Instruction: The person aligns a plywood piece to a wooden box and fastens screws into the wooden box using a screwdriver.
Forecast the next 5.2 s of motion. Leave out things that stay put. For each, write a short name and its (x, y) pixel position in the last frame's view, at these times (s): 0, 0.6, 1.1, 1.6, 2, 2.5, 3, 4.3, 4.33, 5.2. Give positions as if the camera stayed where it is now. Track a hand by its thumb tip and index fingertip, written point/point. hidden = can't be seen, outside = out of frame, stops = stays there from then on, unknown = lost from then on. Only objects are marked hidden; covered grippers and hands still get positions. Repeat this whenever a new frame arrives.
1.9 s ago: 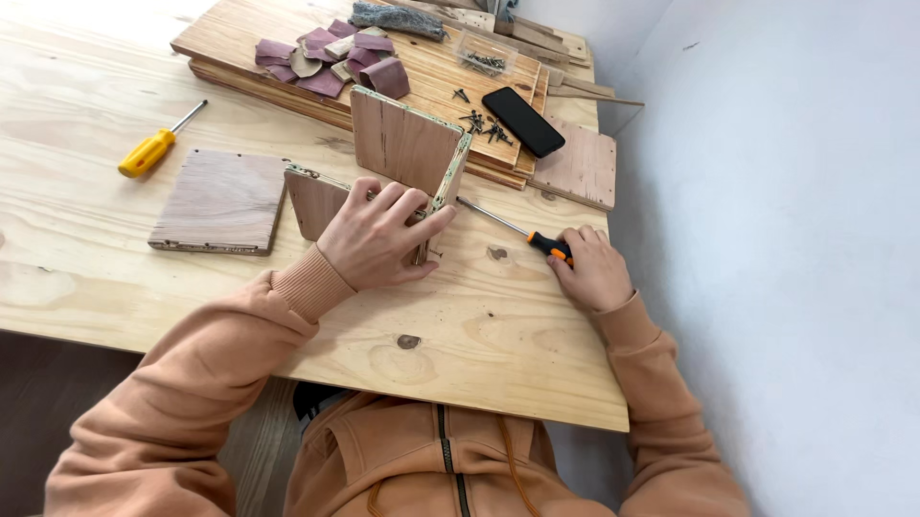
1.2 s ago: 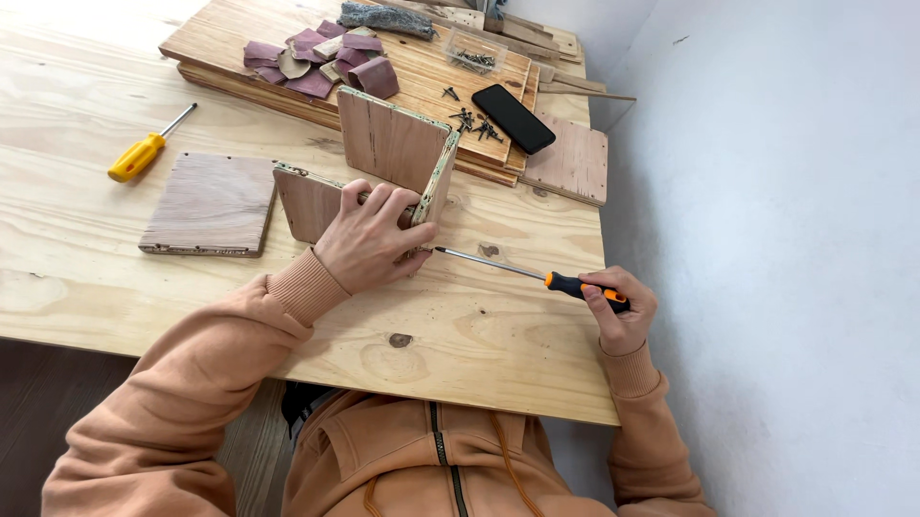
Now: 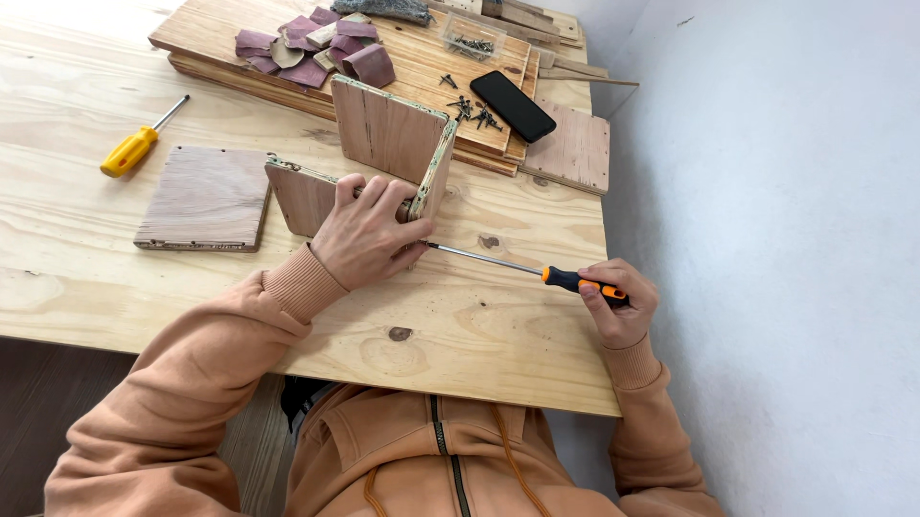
black and orange screwdriver: (546, 274) (538, 274) (536, 262) (541, 249) (549, 252) (542, 254) (547, 250) stops
plywood side panel: (315, 203) (313, 204) (309, 202) (315, 187) (322, 182) (327, 173) (320, 187) stops
small black screw: (427, 244) (426, 242) (424, 233) (426, 218) stops
left hand: (425, 245)/(421, 226) (434, 249)/(425, 185) (429, 253)/(435, 178) (430, 236)/(434, 162) (404, 223)/(434, 170) (397, 208)/(391, 180) stops
right hand: (583, 280)/(580, 275) (588, 280)/(579, 275) (582, 281)/(608, 250) (577, 263)/(603, 231) (596, 257)/(603, 239) (576, 268)/(595, 241) (581, 272)/(600, 239) (590, 264)/(599, 240) (586, 265)/(597, 240) (586, 270)/(609, 234)

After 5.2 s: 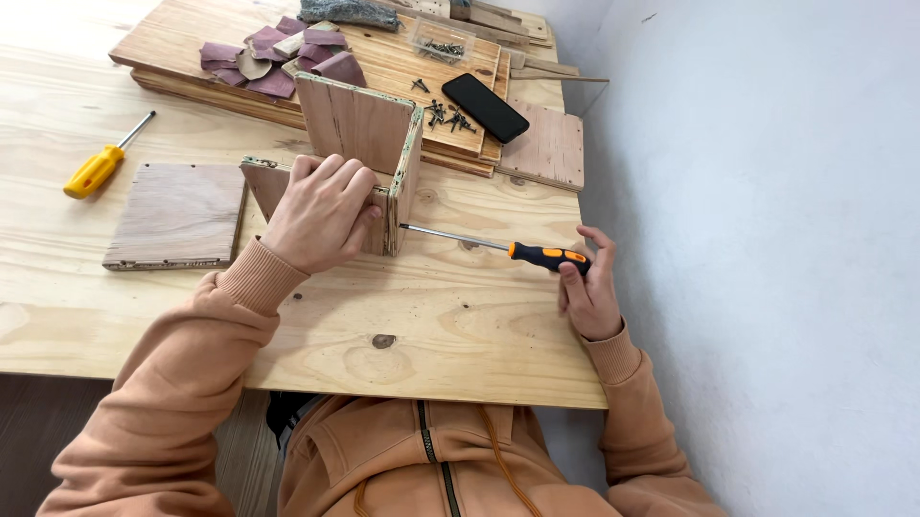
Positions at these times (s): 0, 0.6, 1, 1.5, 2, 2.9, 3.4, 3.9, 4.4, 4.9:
black and orange screwdriver: (512, 250) (507, 251) (502, 259) (507, 228) (523, 226) (523, 226) (523, 226) (523, 226) (520, 228) (512, 273)
small black screw: hidden hidden hidden hidden hidden (413, 207) (408, 244) stops
left hand: (375, 214)/(365, 196) (378, 210)/(369, 192) (380, 210)/(370, 193) (381, 212)/(371, 195) (382, 213)/(373, 195) (390, 218)/(384, 192) (393, 218)/(382, 191) (393, 218)/(384, 193) (397, 226)/(380, 190) (396, 223)/(374, 193)
right hand: (563, 267)/(583, 230) (554, 271)/(568, 240) (544, 270)/(537, 251) (531, 243)/(536, 223) (473, 133)/(474, 128) (421, 213)/(425, 212) (417, 251)/(424, 247) (411, 245)/(412, 241) (532, 246)/(541, 234) (536, 281)/(531, 271)

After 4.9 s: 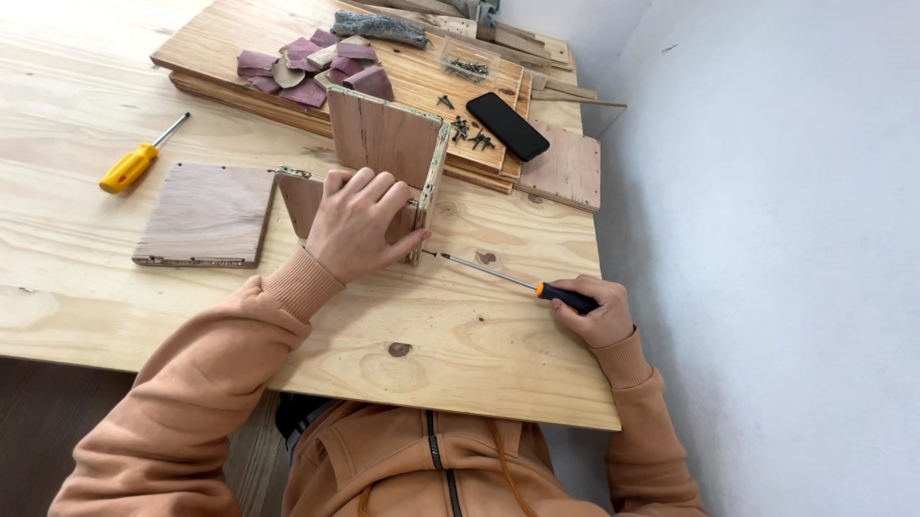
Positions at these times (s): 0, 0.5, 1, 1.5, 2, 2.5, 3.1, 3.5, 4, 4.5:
black and orange screwdriver: (540, 289) (539, 290) (538, 288) (537, 274) (532, 276) (533, 276) (533, 277) (533, 271) (532, 277) (532, 279)
left hand: (422, 233)/(403, 202) (423, 232)/(404, 202) (423, 233)/(404, 203) (421, 233)/(404, 203) (422, 233)/(401, 201) (420, 233)/(400, 202) (403, 240)/(402, 202) stops
right hand: (554, 298)/(550, 287) (549, 300)/(546, 286) (549, 298)/(546, 282) (577, 281)/(585, 260) (576, 287)/(587, 260) (586, 273)/(582, 264) (579, 279)/(584, 257) (567, 289)/(585, 258) (571, 279)/(577, 258) (582, 279)/(578, 270)

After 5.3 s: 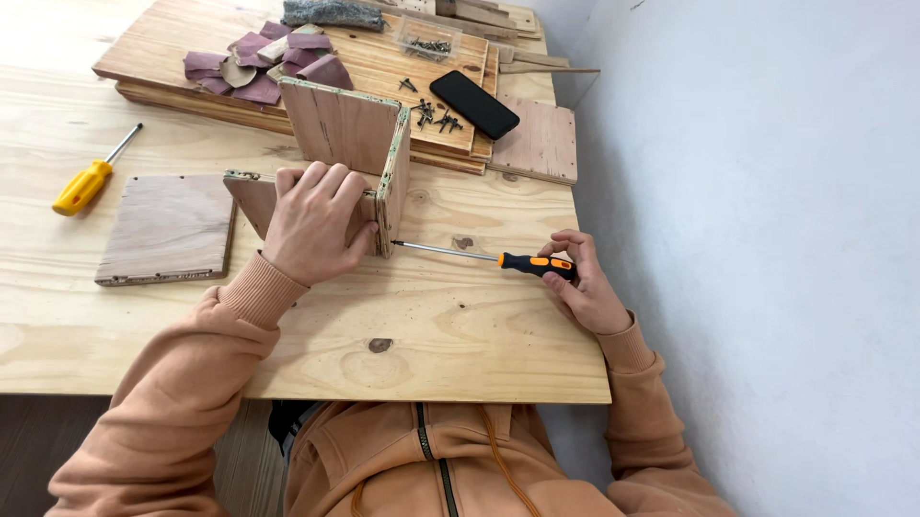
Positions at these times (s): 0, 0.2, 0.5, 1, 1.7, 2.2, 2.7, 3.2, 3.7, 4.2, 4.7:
right hand: (548, 272)/(555, 237) (547, 265)/(548, 240) (545, 268)/(546, 243) (542, 269)/(549, 245) (551, 256)/(528, 265) (542, 270)/(534, 253) (539, 268)/(531, 253) (539, 267)/(532, 252) (538, 272)/(531, 254) (541, 271)/(528, 261) (544, 264)/(526, 262)

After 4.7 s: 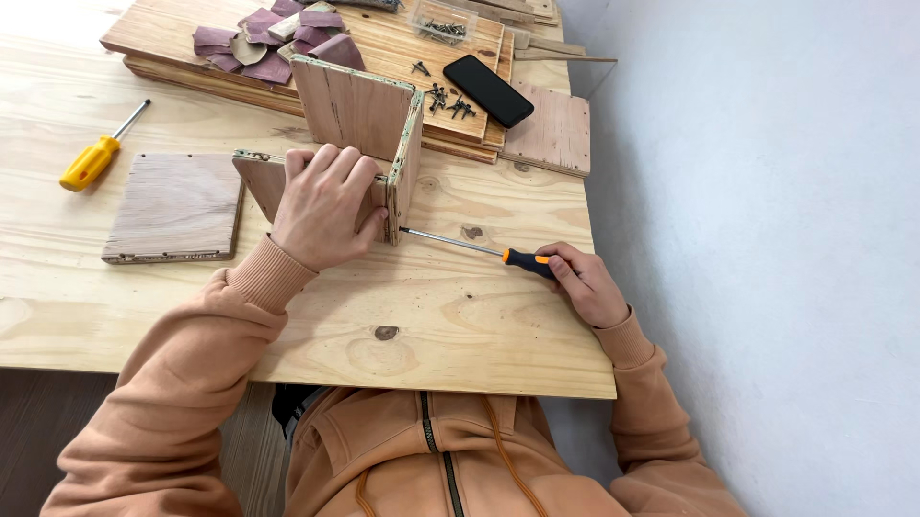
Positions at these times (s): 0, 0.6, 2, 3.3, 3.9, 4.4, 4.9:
black and orange screwdriver: (506, 256) (507, 252) (508, 256) (507, 254) (505, 255) (510, 252) (513, 225)
left hand: (379, 219)/(374, 180) (383, 219)/(372, 178) (399, 214)/(373, 176) (396, 221)/(372, 180) (398, 215)/(374, 176) (400, 210)/(373, 177) (405, 199)/(371, 183)
right hand: (555, 256)/(535, 253) (555, 255)/(545, 247) (548, 265)/(549, 260) (534, 256)/(534, 247) (518, 257)/(515, 246) (520, 249)/(511, 248) (483, 133)/(481, 126)

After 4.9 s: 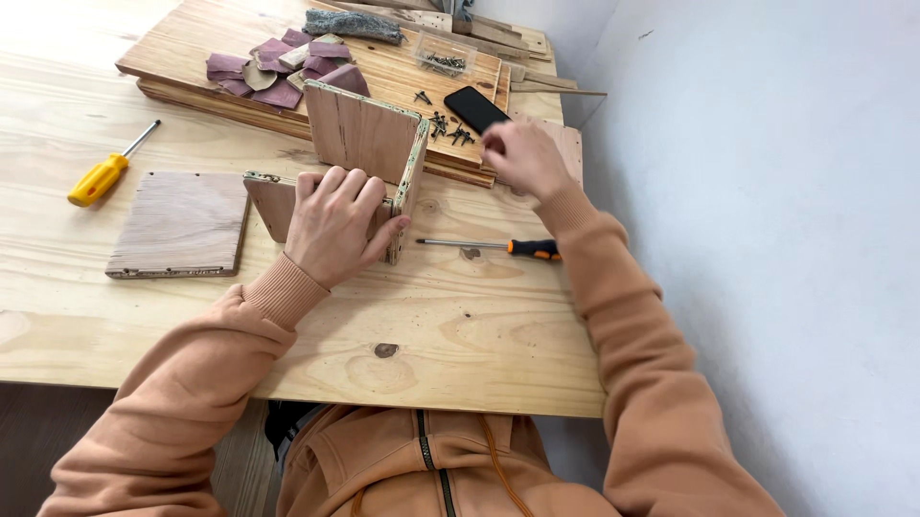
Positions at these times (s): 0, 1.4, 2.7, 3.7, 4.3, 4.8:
black and orange screwdriver: (510, 247) (510, 247) (518, 252) (525, 233) (522, 238) (516, 237)
left hand: (407, 220)/(375, 205) (391, 230)/(391, 194) (403, 216)/(404, 210) (409, 216)/(406, 194) (406, 217)/(401, 185) (404, 225)/(399, 185)
right hand: (480, 159)/(478, 153) (414, 215)/(410, 213) (519, 253)/(510, 243) (578, 233)/(580, 221) (579, 239)/(587, 219) (572, 234)/(568, 218)

